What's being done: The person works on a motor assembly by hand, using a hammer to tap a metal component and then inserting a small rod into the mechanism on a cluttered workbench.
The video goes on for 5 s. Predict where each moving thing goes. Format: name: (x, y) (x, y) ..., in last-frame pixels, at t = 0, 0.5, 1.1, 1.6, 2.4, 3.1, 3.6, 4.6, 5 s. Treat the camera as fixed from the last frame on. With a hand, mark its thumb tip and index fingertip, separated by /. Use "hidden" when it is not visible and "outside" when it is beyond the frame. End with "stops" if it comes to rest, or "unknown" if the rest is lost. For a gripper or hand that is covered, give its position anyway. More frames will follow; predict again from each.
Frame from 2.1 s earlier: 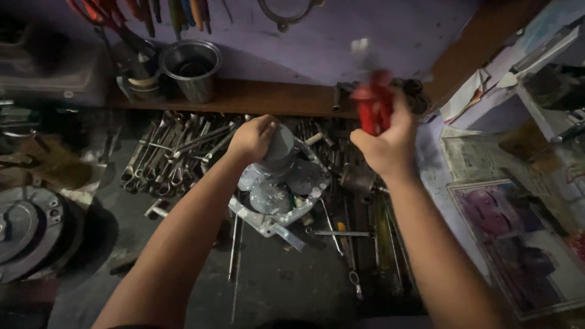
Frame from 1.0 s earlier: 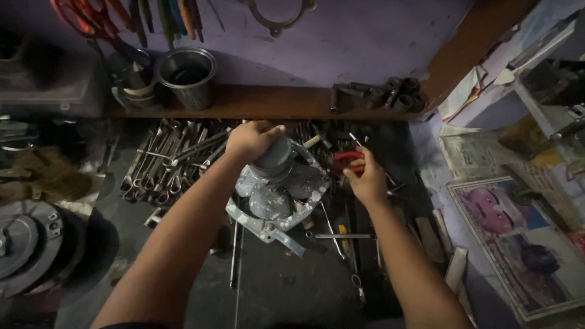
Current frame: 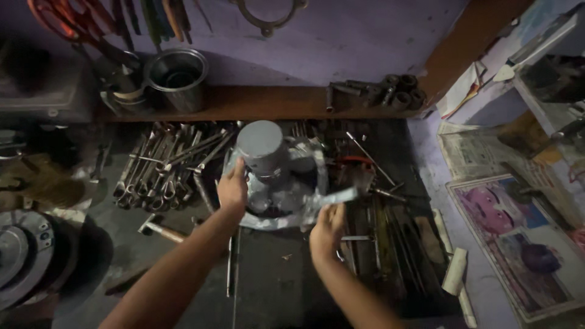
grey exhaust fan motor assembly: (272, 178) (274, 193) (266, 194) stops
left hand: (240, 160)/(247, 168) (277, 190)/(241, 184) (284, 182)/(267, 135) (282, 177)/(262, 134) (277, 174)/(263, 133) (283, 174)/(258, 129) (280, 175)/(262, 130) (282, 172)/(264, 124) (295, 159)/(267, 128)
right hand: (326, 206)/(328, 204) (329, 144)/(345, 143) (311, 148)/(314, 148) (292, 182)/(283, 169) (289, 188)/(287, 180) (288, 182)/(288, 175) (287, 181)/(287, 178) (301, 172)/(302, 176) (291, 174)/(291, 177)

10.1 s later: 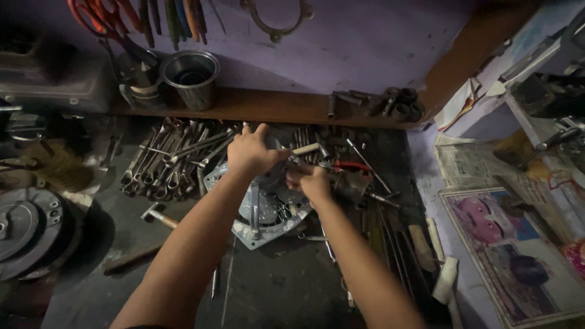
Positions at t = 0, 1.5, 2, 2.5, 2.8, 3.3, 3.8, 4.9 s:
grey exhaust fan motor assembly: (261, 189) (261, 189) (263, 189) (264, 193) (265, 187) (247, 182) (221, 186) (254, 189)
left hand: (291, 154)/(266, 127) (291, 153)/(266, 127) (288, 155)/(264, 127) (282, 173)/(267, 139) (286, 172)/(277, 128) (223, 183)/(210, 132) (180, 207)/(179, 165) (233, 192)/(232, 160)
right hand: (291, 172)/(290, 168) (290, 183)/(290, 176) (318, 183)/(319, 173) (309, 194)/(314, 175) (312, 193)/(311, 185) (301, 189)/(295, 164) (270, 165)/(260, 149) (308, 179)/(305, 173)

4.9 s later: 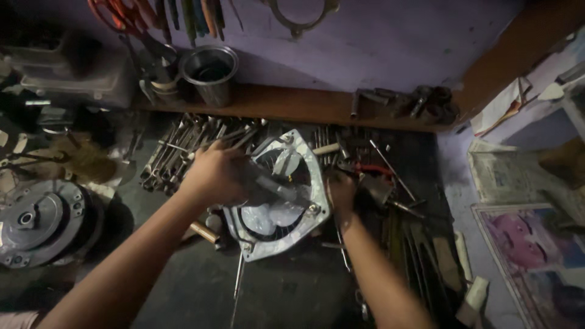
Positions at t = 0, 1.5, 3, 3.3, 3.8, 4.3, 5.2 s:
grey exhaust fan motor assembly: (267, 192) (272, 198) (271, 169) (264, 160) (266, 164) (286, 177) (296, 172)
left hand: (244, 195)/(246, 161) (289, 207)/(292, 150) (280, 157)/(295, 126) (260, 157)/(281, 132) (269, 152)/(279, 115) (286, 166)/(308, 120) (304, 150)/(315, 107)
right hand: (326, 180)/(323, 174) (349, 173)/(346, 171) (297, 144)/(302, 135) (276, 152)/(282, 144) (283, 152)/(288, 142) (314, 147)/(310, 153) (312, 140)/(314, 140)

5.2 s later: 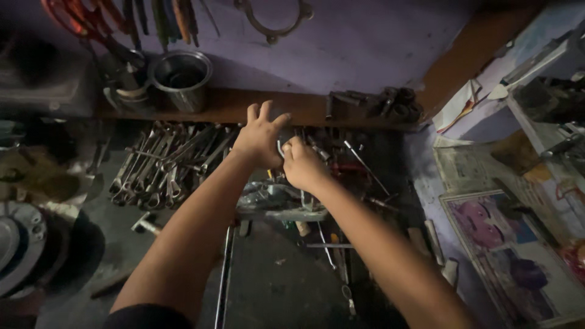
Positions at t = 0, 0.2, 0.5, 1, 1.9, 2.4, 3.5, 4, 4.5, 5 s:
grey exhaust fan motor assembly: (274, 178) (274, 178) (274, 176) (273, 179) (274, 178) (272, 181) (265, 181) (269, 179) (267, 170) (251, 164)
left hand: (281, 156)/(290, 114) (281, 164)/(288, 116) (280, 165)/(287, 118) (278, 172)/(284, 121) (280, 175)/(285, 121) (279, 169)/(285, 121) (269, 176)/(285, 110) (269, 171)/(286, 116) (280, 169)/(286, 119) (301, 189)/(279, 112)
right hand: (288, 146)/(289, 146) (290, 147)/(291, 148) (289, 142)/(289, 142) (293, 141)/(291, 139) (293, 131)/(290, 131) (297, 133)/(290, 137) (291, 149)/(288, 155) (281, 148)/(282, 150) (277, 143)/(278, 142) (270, 141)/(271, 128)

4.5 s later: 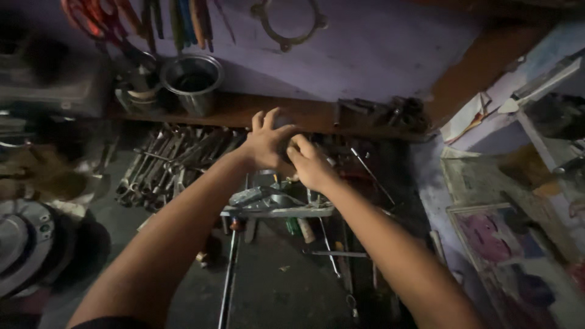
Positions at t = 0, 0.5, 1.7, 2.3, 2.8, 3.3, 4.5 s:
grey exhaust fan motor assembly: (277, 178) (261, 171) (261, 187) stops
left hand: (291, 178)/(298, 128) (312, 198)/(292, 121) (263, 189)/(274, 116) (264, 188)/(274, 116) (264, 185)/(276, 136) (265, 180)/(272, 116) (272, 186)/(274, 117)
right hand: (289, 151)/(289, 150) (281, 148)/(282, 136) (275, 158)/(278, 155) (275, 156)/(273, 149) (274, 155)/(267, 146) (267, 163)/(261, 157) (284, 150)/(285, 153)

